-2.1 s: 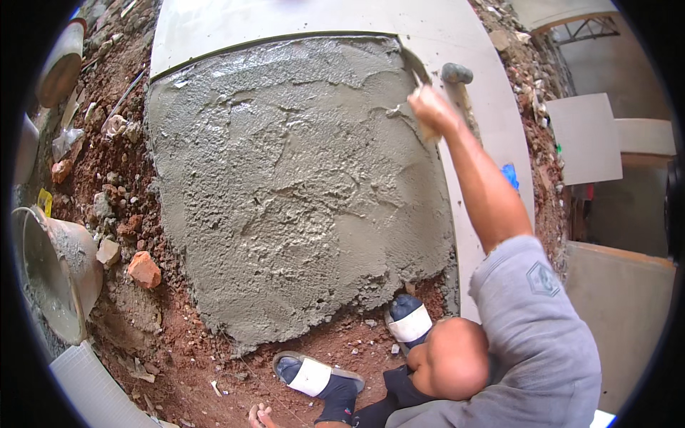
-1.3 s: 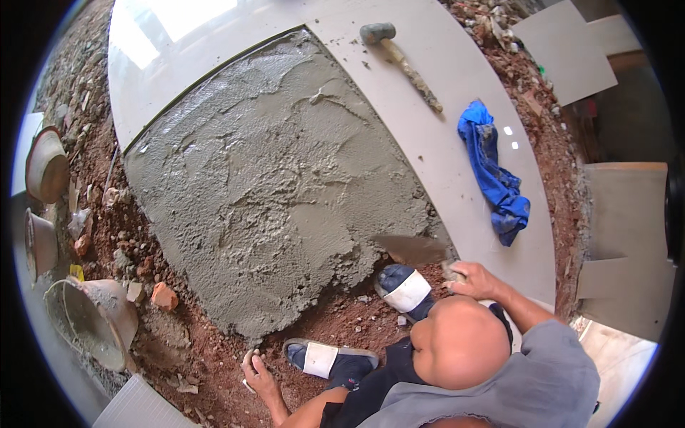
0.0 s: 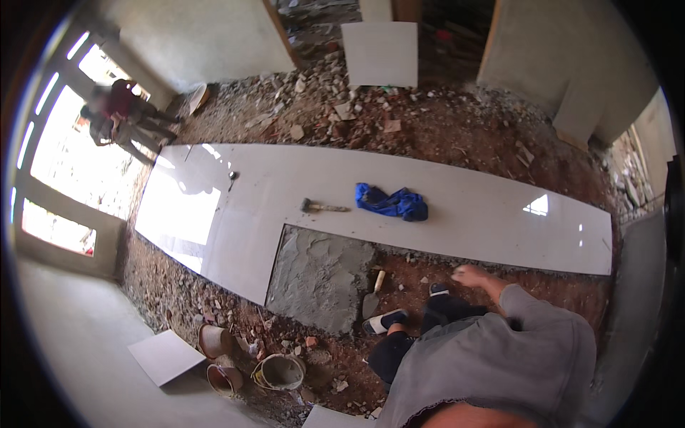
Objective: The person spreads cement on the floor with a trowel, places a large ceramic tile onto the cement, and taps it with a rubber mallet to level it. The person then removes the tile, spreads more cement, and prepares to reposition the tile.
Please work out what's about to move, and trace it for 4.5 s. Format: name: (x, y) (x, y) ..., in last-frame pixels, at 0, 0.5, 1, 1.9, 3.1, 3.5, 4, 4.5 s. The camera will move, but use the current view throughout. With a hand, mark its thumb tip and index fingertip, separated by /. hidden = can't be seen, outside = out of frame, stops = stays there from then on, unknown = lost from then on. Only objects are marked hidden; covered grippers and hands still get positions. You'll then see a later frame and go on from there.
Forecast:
left hand: (376, 376)/(375, 382) (379, 388)/(379, 394) (380, 373)/(377, 374) (441, 327)/(428, 316) (413, 309)/(397, 299) (425, 269)/(407, 263) (434, 168)/(414, 167) (419, 72)/(401, 70)
right hand: (454, 276)/(456, 275) (544, 281)/(545, 284) (508, 287)/(509, 288) (547, 257)/(529, 262) (503, 226)/(490, 234) (478, 161)/(471, 179) (451, 86)/(451, 98) (425, 47)/(427, 59)

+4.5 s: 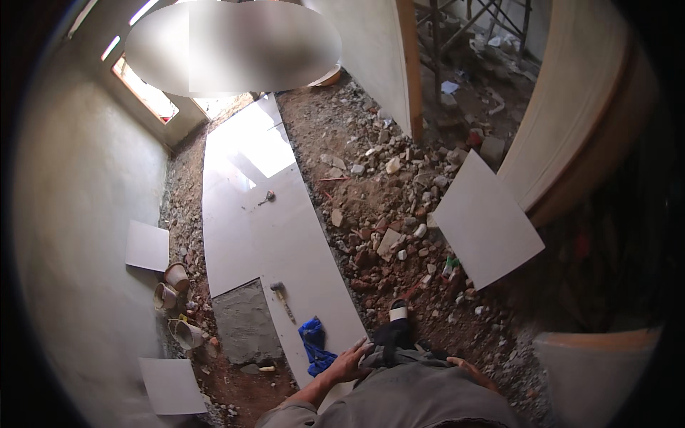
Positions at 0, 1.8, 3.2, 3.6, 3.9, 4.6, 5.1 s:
large glossy ceramic tile: (485, 219) (485, 219) (487, 225) (478, 220) (467, 226) (453, 249) (439, 262)
left hand: (371, 372)/(372, 345) (415, 381)/(407, 387) (443, 405)/(439, 412) (415, 311)/(405, 311) (434, 203)/(422, 204) (426, 172)/(425, 185) (415, 197)/(413, 201)
right hand: (446, 348)/(439, 349) (555, 252)/(557, 256) (532, 234)/(537, 232) (522, 244)/(524, 242) (505, 260)/(507, 260) (490, 297)/(490, 310) (477, 314)/(478, 323)

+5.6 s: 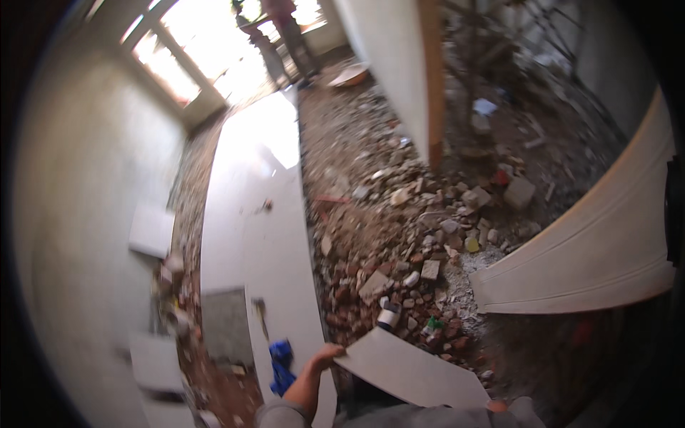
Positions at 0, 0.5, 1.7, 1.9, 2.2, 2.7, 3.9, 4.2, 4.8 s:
large glossy ceramic tile: (415, 372) (429, 381) outside outside hidden outside (171, 421) (180, 406) (215, 410)
left hand: (346, 351)/(347, 351) (353, 427)/(359, 426) outside outside unknown
right hand: (489, 398)/(495, 403) (523, 337)/(536, 330) outside outside outside outside outside outside outside

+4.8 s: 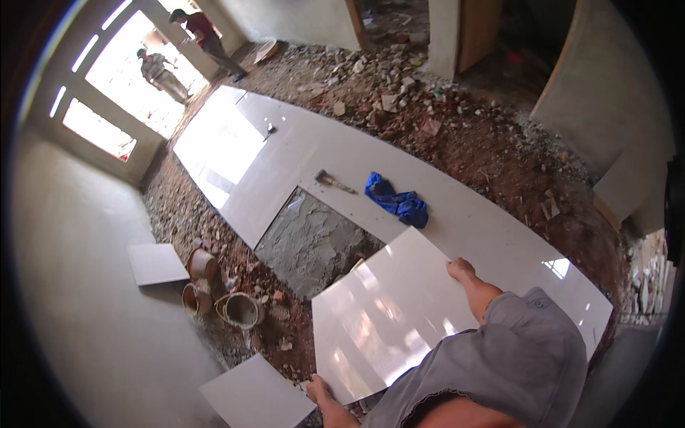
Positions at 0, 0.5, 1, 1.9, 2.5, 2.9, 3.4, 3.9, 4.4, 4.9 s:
large glossy ceramic tile: (387, 312) (374, 322) (330, 290) (309, 248) (307, 247) (306, 246) (308, 242) stops
left hand: (315, 374)/(317, 385) (308, 365)/(305, 373) (287, 354)/(294, 368) (288, 297)/(300, 300) (286, 297)/(299, 299) (286, 298)/(299, 299) (287, 299)/(298, 299) (290, 296)/(299, 297) (293, 295)/(295, 300) (310, 279)/(295, 280)
right hand: (447, 261)/(455, 266) (432, 273)/(444, 275) (391, 238)/(408, 240) (353, 206)/(363, 213) (345, 206)/(357, 212) (343, 207)/(355, 213) (341, 209)/(355, 216) (340, 209)/(354, 215) (340, 213)/(350, 212) (337, 234)/(337, 222)

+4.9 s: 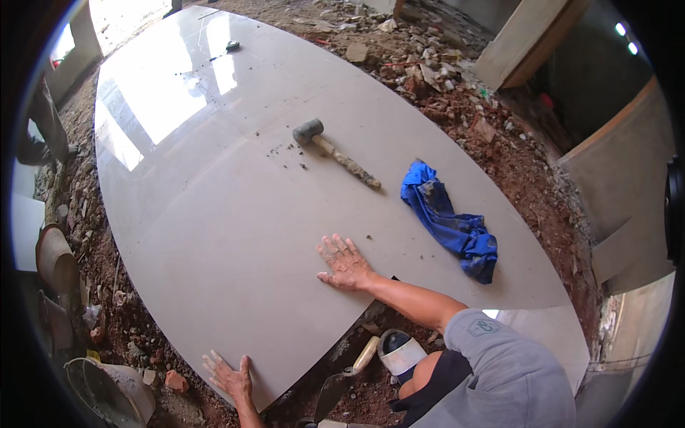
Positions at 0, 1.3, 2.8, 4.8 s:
trowel with wooden handle: (345, 377) (339, 376) (370, 388) (370, 388)
rubber mallet: (334, 153) (334, 153) (325, 149) (200, 230)
left hand: (244, 359)/(209, 353) (249, 395)/(223, 392) (256, 335)/(215, 307) (251, 317)/(207, 291)
right hand: (320, 275)/(321, 245) (384, 349)/(376, 345) (354, 187)/(362, 184) (231, 268)/(240, 260)

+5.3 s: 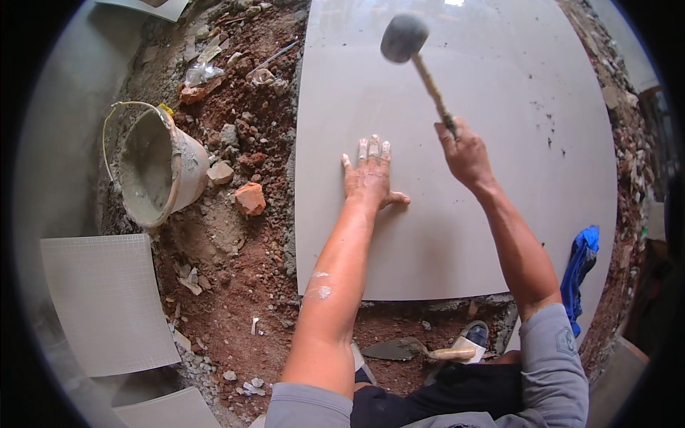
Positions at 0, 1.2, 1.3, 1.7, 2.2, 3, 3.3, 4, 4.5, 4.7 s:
rubber mallet: (424, 75) (511, 196) (516, 191) (515, 195) (501, 208) (506, 182) (503, 195) (497, 248) (501, 245) (500, 241)
right hand: (439, 128)/(447, 131) (512, 241)/(516, 240) (518, 239)/(520, 238) (515, 237)/(518, 237) (503, 251)/(502, 251) (509, 233)/(507, 231) (503, 244)/(505, 243) (501, 286)/(505, 281) stops

